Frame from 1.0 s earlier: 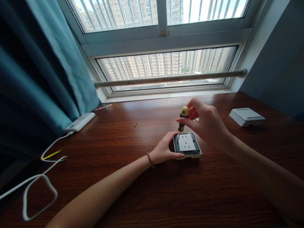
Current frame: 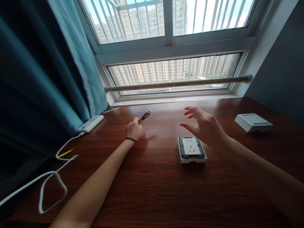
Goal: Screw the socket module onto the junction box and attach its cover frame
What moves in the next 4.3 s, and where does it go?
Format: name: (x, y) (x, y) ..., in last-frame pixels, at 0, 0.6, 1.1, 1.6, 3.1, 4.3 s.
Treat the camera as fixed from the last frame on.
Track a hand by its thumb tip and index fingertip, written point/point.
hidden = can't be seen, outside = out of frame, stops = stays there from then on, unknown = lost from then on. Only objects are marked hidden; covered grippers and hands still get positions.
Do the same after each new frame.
yellow and black screwdriver: (143, 118) (144, 120) (181, 121) (192, 106) (194, 117) (200, 122)
small metal screw: hidden hidden hidden (201, 138) (198, 143) (200, 144)
left hand: (140, 123)/(140, 122) (147, 125)/(145, 127) (188, 129)/(186, 130) (200, 109)/(198, 108) (202, 123)/(199, 123) (208, 131)/(203, 127)
right hand: (182, 124)/(184, 110) (185, 120)/(183, 119) (188, 130)/(186, 128) (202, 140)/(200, 139) (198, 144)/(198, 144) (199, 147)/(196, 140)

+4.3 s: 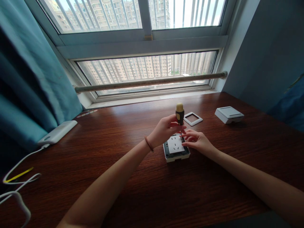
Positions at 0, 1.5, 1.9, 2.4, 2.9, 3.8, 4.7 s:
left hand: (188, 130)/(184, 126) (188, 131)/(189, 127) (190, 131)/(183, 128) (184, 125)/(183, 115) (189, 128)/(184, 117) (190, 130)/(186, 121) (191, 129)/(182, 122)

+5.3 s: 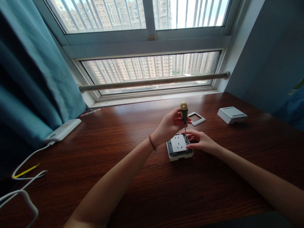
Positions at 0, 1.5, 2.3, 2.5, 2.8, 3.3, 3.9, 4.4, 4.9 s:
yellow and black screwdriver: (185, 120) (185, 124) (188, 121) (188, 122) (190, 123) (189, 124) (190, 124) (192, 122) (191, 120)
left hand: (190, 126)/(188, 115) (196, 128)/(189, 122) (194, 128)/(190, 118) (195, 129)/(189, 125) (198, 131)/(196, 125) (181, 159)/(178, 134) stops
right hand: (187, 148)/(181, 134) (187, 148)/(182, 135) (187, 148)/(182, 134) (188, 146)/(184, 128) (195, 115)/(184, 106) (193, 120)/(180, 107) (189, 115)/(183, 107) (195, 112)/(185, 102) (194, 111)/(186, 101)

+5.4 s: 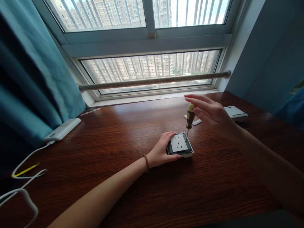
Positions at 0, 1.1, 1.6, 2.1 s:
right hand: (191, 112)/(185, 101) (190, 113)/(189, 108) (187, 115)/(187, 104) (187, 115)/(186, 101)

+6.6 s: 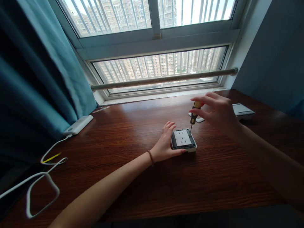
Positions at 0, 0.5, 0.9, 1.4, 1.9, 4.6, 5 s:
yellow and black screwdriver: (193, 118) (193, 118) (196, 116) (194, 117) (194, 116) (225, 127) (225, 127)
white square cover frame: (197, 117) (197, 117) (197, 117) (197, 117) (197, 117) (197, 117) (198, 111)
right hand: (192, 109)/(191, 99) (188, 111)/(193, 103) (193, 109)/(195, 104) (194, 113)/(189, 102) (190, 112)/(196, 104) unknown

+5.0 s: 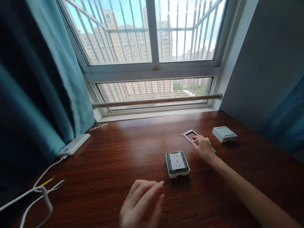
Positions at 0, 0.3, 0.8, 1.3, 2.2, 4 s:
white square cover frame: (191, 136) (191, 135) (177, 157) (176, 161) (177, 161) hidden
left hand: (157, 199)/(162, 189) (161, 179)/(164, 173) (171, 171)/(163, 147) (171, 174)/(167, 153) (172, 177)/(168, 153) unknown
right hand: (192, 142)/(193, 141) (190, 141)/(192, 142) (188, 164)/(186, 165) (188, 168)/(185, 169) (188, 168)/(183, 155) (245, 138)/(241, 134)

